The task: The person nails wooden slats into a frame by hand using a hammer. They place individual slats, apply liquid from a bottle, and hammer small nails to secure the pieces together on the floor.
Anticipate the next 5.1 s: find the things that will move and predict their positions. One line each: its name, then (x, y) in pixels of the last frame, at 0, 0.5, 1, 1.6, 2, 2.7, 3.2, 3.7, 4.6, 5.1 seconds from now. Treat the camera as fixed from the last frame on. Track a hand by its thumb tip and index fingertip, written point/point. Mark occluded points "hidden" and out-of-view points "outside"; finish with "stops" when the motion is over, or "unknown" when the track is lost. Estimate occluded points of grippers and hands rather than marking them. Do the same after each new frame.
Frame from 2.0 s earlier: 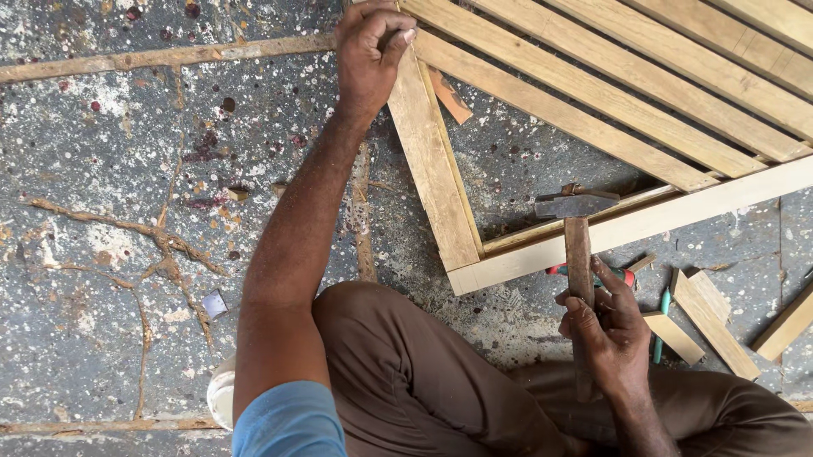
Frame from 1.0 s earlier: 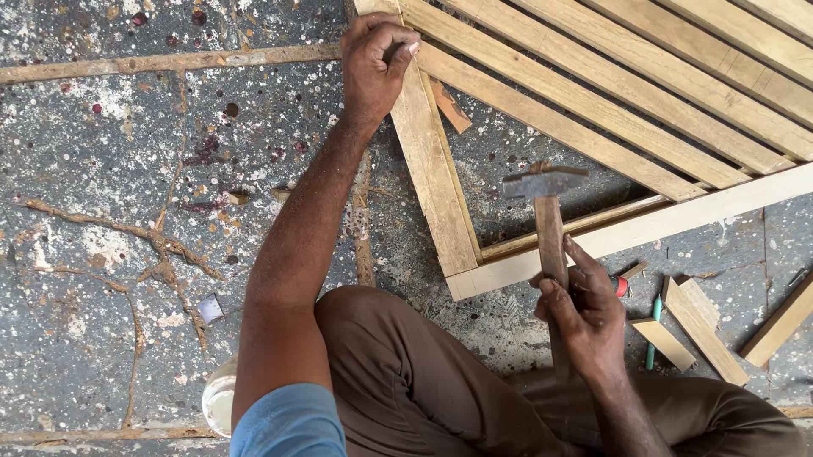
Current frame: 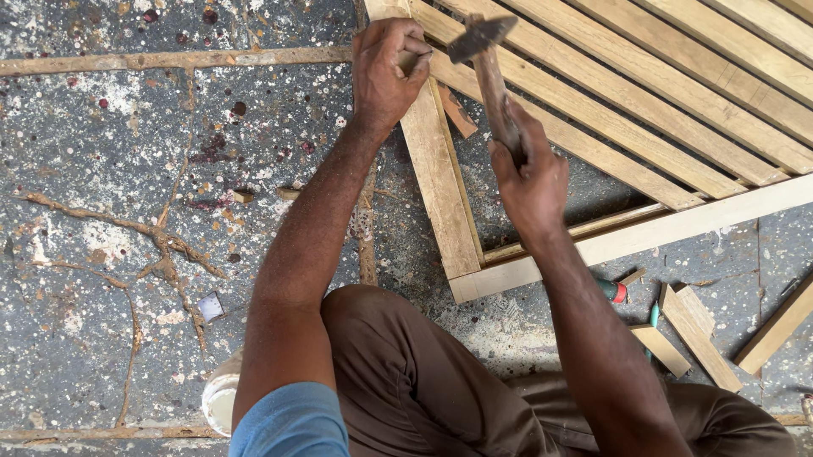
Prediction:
hammer with wooden handle: (494, 95) (479, 77) (490, 75) (468, 76) (473, 67) (477, 75) (483, 83) (445, 94) (483, 60) (446, 80)
left hand: (428, 52)/(420, 29) (426, 51)/(420, 33) (427, 51)/(420, 23) (409, 46)/(367, 12) (405, 46)/(373, 21) (403, 45)/(373, 19) (400, 42)/(372, 16) (396, 42)/(374, 15) (396, 36)/(376, 8) (397, 29)/(373, 1)
right hand: (500, 142)/(518, 105) (483, 118)/(488, 97) (482, 127)/(497, 89) (479, 111)/(485, 80) (471, 116)/(481, 85) (467, 117)/(476, 87) (474, 122)/(488, 89) (461, 115)/(462, 77) (473, 105)/(479, 76) (464, 105)/(467, 71)

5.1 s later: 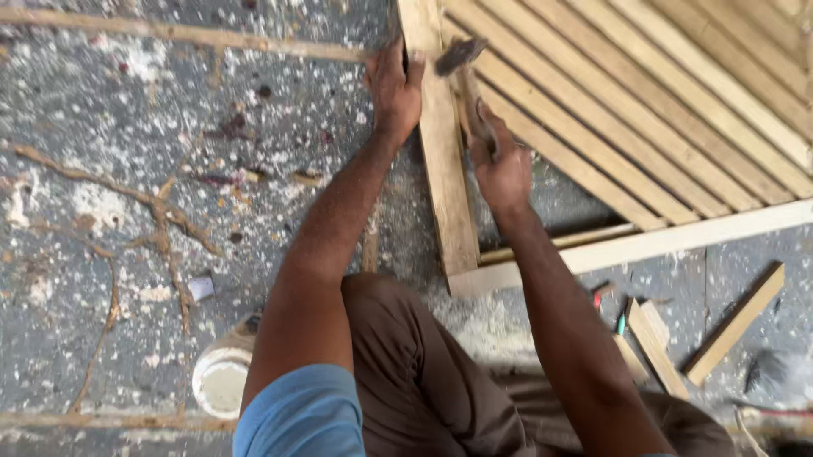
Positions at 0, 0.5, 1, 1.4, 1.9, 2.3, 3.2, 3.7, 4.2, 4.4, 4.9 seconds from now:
hammer with wooden handle: (473, 108) (503, 99) (587, 277) (697, 382) (692, 339) (598, 219) (469, 102) (495, 86) (481, 132) (556, 242) (699, 362)
left hand: (422, 62)/(403, 36) (421, 60)/(406, 37) (438, 72)/(402, 46) (444, 96)/(401, 63) (432, 120)/(421, 109) (421, 77)/(411, 85) (414, 76)/(409, 88) (416, 83)/(407, 88) (414, 84)/(398, 79) (436, 87)/(388, 81) (434, 91)/(429, 91)
right hand: (486, 131)/(493, 103) (492, 135)/(501, 114) (578, 298)/(601, 267) (694, 380)/(716, 361) (697, 335)/(717, 321) (587, 258)/(616, 230) (481, 132)/(486, 103) (489, 139)/(494, 100) (488, 169)/(489, 126) (545, 264)/(572, 226) (685, 361)/(718, 349)

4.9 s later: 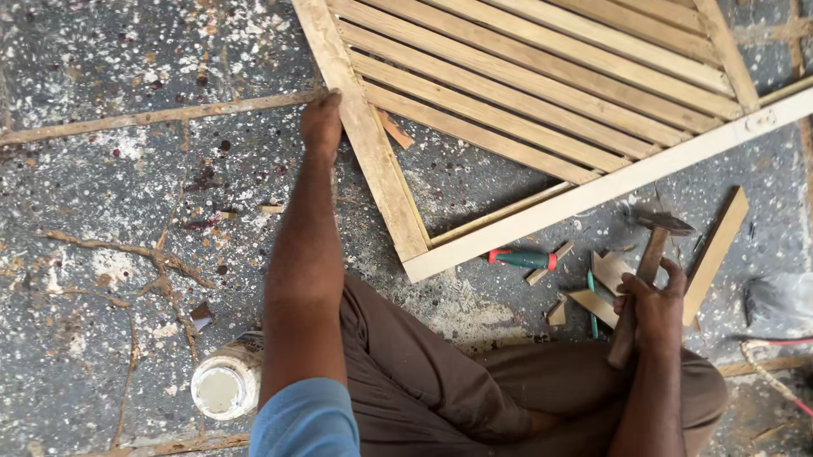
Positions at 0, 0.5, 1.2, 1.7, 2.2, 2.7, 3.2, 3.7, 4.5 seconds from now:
small reddish wood block: (394, 129) (394, 129) (394, 129) (394, 129) (394, 129) (394, 129) (394, 122) (496, 303) (485, 304)
left hand: (339, 93)/(340, 95) (339, 90)/(339, 90) (324, 87)/(327, 88) (332, 84)/(332, 82) (336, 69)/(325, 79) (392, 156)/(348, 162) (374, 144)/(367, 172) (366, 139)/(368, 160) (386, 161)/(362, 167)
right hand: (626, 277)/(658, 259) (644, 254)/(699, 244) (345, 96)/(333, 73) (365, 108)/(360, 94) (590, 269)/(585, 254) (417, 153)/(421, 130) (402, 139)/(416, 133) (527, 317)/(531, 295) (535, 286)/(525, 261)

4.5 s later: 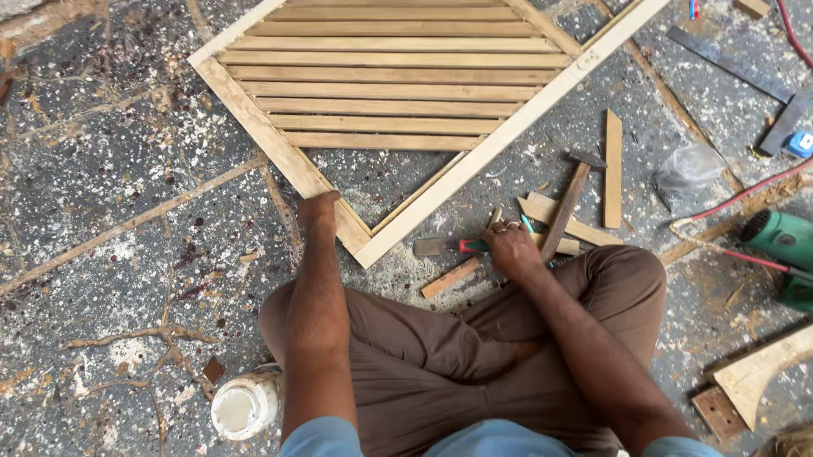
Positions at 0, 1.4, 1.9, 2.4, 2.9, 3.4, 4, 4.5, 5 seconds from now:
long wooden slat with angled end: (612, 169) (612, 169) (612, 169) (612, 169) (612, 169) (612, 169) (612, 169) (634, 164) (479, 204)
chisel with green and red handle: (465, 246) (471, 264) (462, 260) (476, 254) stops
left hand: (338, 192)/(325, 205) (343, 164)/(318, 169) (411, 198)/(393, 192) (419, 208)/(400, 200) (425, 215)/(407, 206) (428, 215)/(411, 206) (424, 215)/(409, 205) (427, 217)/(413, 205) (463, 214)/(477, 184)
right hand: (495, 249)/(480, 232) (497, 265)/(485, 251) (495, 253)/(473, 240) (528, 196)/(528, 176) (573, 175)/(575, 165) (565, 173)/(566, 164) (598, 163)/(597, 154) (626, 177)/(643, 170) (503, 202)/(490, 195)

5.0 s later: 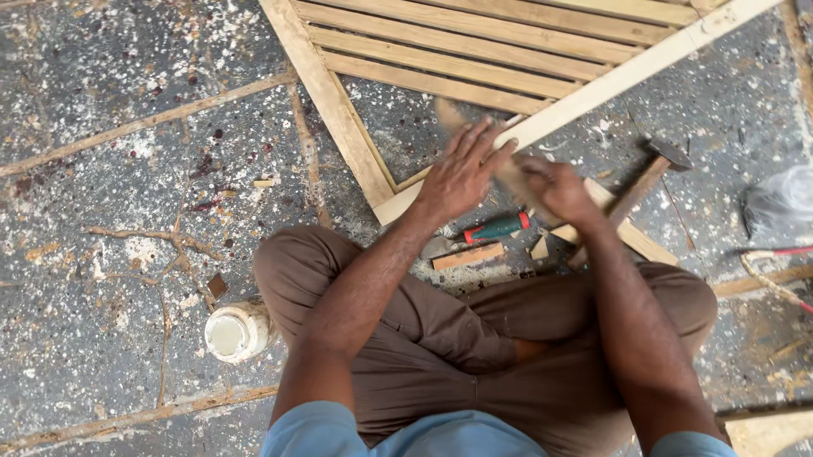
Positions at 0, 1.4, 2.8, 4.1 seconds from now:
long wooden slat with angled end: (506, 165) (474, 134) (737, 121) (727, 100)
left hand: (483, 175)/(506, 142) (468, 146)/(489, 116) (477, 167)/(477, 142) (474, 143)/(475, 113)
right hand: (534, 166)/(521, 155) (509, 161)/(512, 123) (712, 143)/(720, 129) (731, 167)/(736, 153)

